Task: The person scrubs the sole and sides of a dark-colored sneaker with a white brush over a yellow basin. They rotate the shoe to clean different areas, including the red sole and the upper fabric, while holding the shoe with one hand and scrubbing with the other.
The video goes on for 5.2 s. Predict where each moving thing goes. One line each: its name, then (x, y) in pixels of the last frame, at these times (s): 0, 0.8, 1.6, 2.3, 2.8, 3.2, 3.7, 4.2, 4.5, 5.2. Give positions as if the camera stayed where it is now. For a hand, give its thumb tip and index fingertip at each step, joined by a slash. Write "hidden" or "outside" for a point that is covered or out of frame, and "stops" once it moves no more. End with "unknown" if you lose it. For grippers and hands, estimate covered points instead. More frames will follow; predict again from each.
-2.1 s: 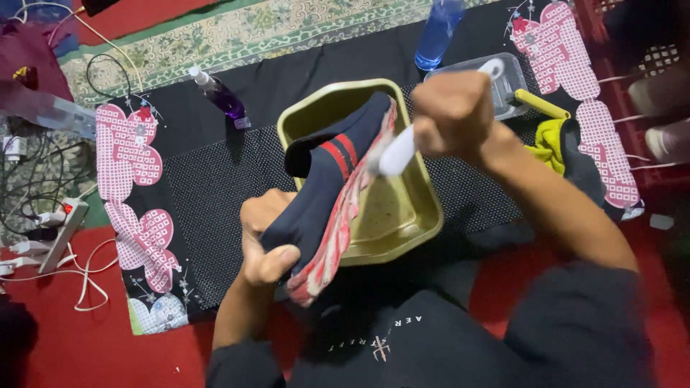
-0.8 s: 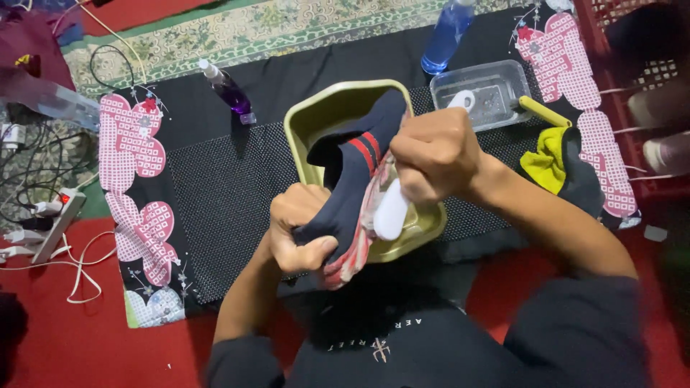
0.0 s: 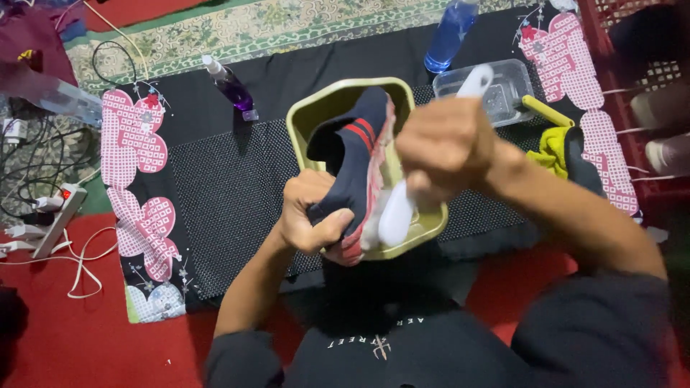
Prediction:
navy sneaker with red sole: (354, 172) (350, 162) (323, 115) (324, 118) (316, 94) (318, 100) (314, 100) (320, 103) (331, 106) (355, 127)
white scrub brush: (429, 162) (451, 127) (462, 108) (430, 144) (414, 209) (403, 192) (402, 194) (401, 192) (405, 177) (422, 153)
left hand: (349, 211)/(327, 228) (358, 140)/(341, 176) (281, 59)/(300, 56) (326, 131)/(339, 110) (312, 79)/(313, 78) (320, 92)/(308, 71) (323, 107)/(325, 86) (356, 112)/(347, 94) (359, 123)/(352, 107) (389, 152)/(392, 122)
right hand: (408, 169)/(426, 164) (415, 101)/(465, 129) (467, 101)/(468, 108) (436, 157)/(433, 142) (421, 230)/(423, 201) (408, 212)/(410, 185) (408, 212)/(407, 190) (406, 207)/(406, 179) (410, 198)/(411, 168) (420, 179)/(426, 150)

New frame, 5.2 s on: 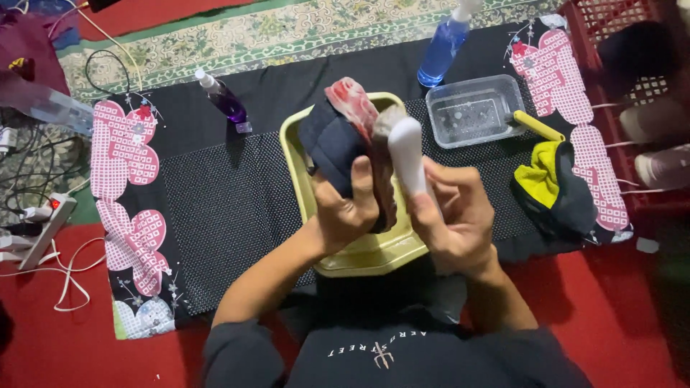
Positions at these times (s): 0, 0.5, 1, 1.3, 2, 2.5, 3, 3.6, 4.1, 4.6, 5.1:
navy sneaker with red sole: (347, 149) (348, 139) (333, 137) (339, 140) (334, 141) (306, 126) (277, 115) (290, 131) (307, 141) (311, 138) (306, 133)
white scrub brush: (414, 175) (420, 184) (402, 205) (409, 190) (403, 200) (405, 211) (405, 224) (383, 219) (390, 190) (381, 209) (389, 197)
left hand: (381, 174)/(384, 145) (370, 171)/(381, 161) (360, 168)/(372, 158) (358, 161)/(363, 149) (348, 135)/(344, 109) (284, 111)/(264, 100) (208, 111)/(228, 87) (211, 105)/(234, 81) (235, 113)/(259, 110) (246, 98)/(263, 117) (245, 106)/(270, 88)
right hand: (412, 200)/(418, 172) (423, 212)/(427, 177) (409, 226)/(412, 198) (412, 219)/(415, 189) (410, 226)/(410, 203) (412, 234)/(411, 209) (415, 240)/(406, 221) (382, 224)/(380, 209) (390, 197)/(393, 190) (391, 216)/(379, 201) (395, 207)/(392, 184)

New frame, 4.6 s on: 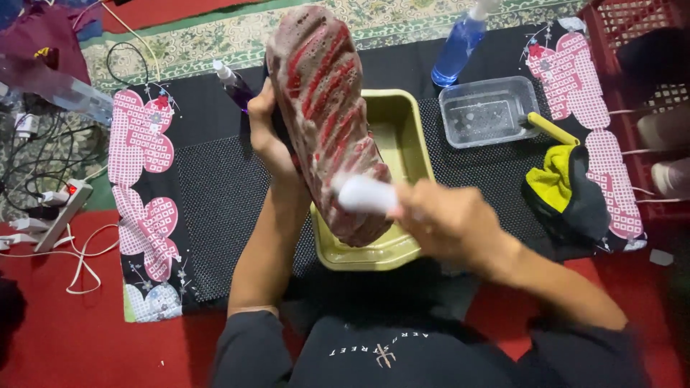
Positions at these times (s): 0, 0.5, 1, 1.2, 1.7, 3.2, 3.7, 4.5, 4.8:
navy sneaker with red sole: (329, 127) (323, 124) (319, 126) (317, 123) (313, 122) (295, 114) (289, 113) (330, 131) (338, 138)
white scrub brush: (394, 203) (401, 192) (409, 183) (418, 175) (399, 214) (436, 196) (434, 214) (407, 186) (403, 186)
left hand: (268, 86)/(284, 105) (266, 94)/(290, 78) (259, 89)/(283, 77) (257, 92)/(282, 68) (249, 85)/(274, 57) (218, 64)/(249, 42) (200, 68)/(233, 38) (269, 111)/(295, 118) (285, 119)/(305, 101)
right hand: (403, 210)/(391, 194) (407, 202)/(405, 178) (416, 197)/(413, 175) (421, 193)/(420, 176) (403, 218)/(403, 199) (431, 220)/(432, 192) (438, 226)/(434, 204) (402, 197)/(404, 188) (402, 199)/(401, 187)

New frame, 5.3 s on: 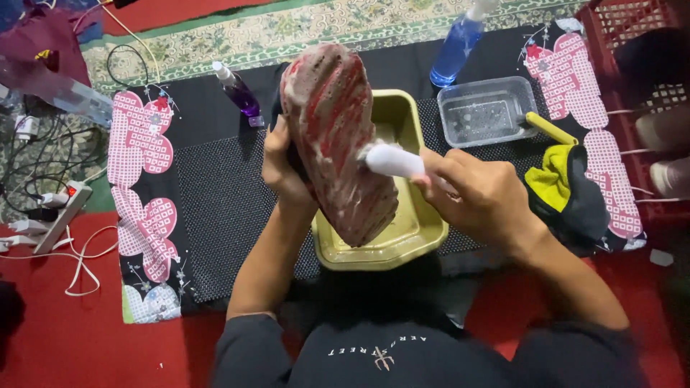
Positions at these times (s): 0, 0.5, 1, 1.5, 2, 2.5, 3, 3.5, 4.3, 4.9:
navy sneaker with red sole: (336, 143) (338, 151) (342, 149) (343, 148) (352, 152) (358, 155) (361, 155) (359, 151) (303, 117) (299, 111)
white scrub brush: (418, 168) (402, 196) (422, 164) (409, 183) (431, 151) (418, 163) (413, 148) (418, 130) (402, 206) (420, 193)
left hand: (281, 120)/(302, 101) (286, 128)/(307, 112) (289, 123)/(309, 112) (298, 132)/(319, 114) (309, 133)/(328, 111) (328, 127)/(351, 106) (331, 132)/(359, 110) (315, 129)/(340, 113) (231, 83)/(259, 42) (224, 76)/(244, 42)
right hand: (421, 184)/(415, 167) (412, 199)/(406, 181) (420, 180)/(416, 162) (413, 186)/(411, 169) (427, 170)/(425, 150) (418, 170)/(420, 156) (412, 157)/(415, 142) (416, 146)/(418, 133) (408, 216)/(406, 199) (420, 204)/(425, 198)

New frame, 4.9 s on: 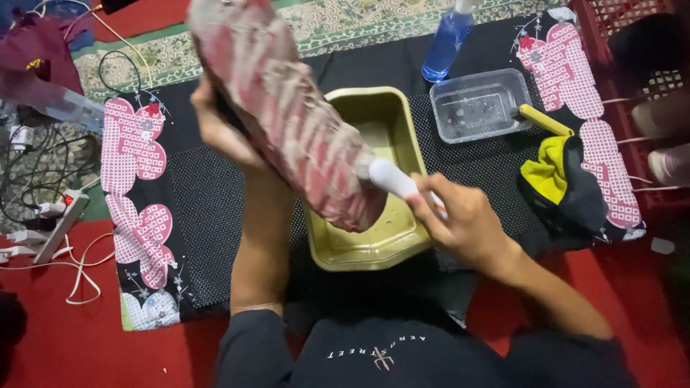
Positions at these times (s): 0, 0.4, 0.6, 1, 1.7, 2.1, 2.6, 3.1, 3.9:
navy sneaker with red sole: (286, 111) (322, 116) (287, 110) (284, 107) (262, 113) (296, 122) (312, 130) (332, 142) (344, 149)
white scrub brush: (412, 190) (409, 184) (403, 219) (395, 221) (405, 201) (394, 193) (393, 208) (403, 169) (388, 173)
left hand: (207, 79)/(225, 43) (250, 72)/(283, 38) (207, 74)/(225, 39) (207, 74)/(230, 40) (171, 101)/(181, 55) (224, 93)/(243, 64) (253, 107)/(270, 77) (269, 124)/(288, 94) (299, 128)/(322, 107)
right hand: (412, 201)/(418, 194) (413, 197)/(417, 189) (407, 230)/(407, 218) (399, 229)/(400, 218) (404, 214)/(406, 206) (390, 205)/(393, 197) (392, 209)/(393, 197) (400, 189)/(399, 171) (393, 178)/(395, 166)

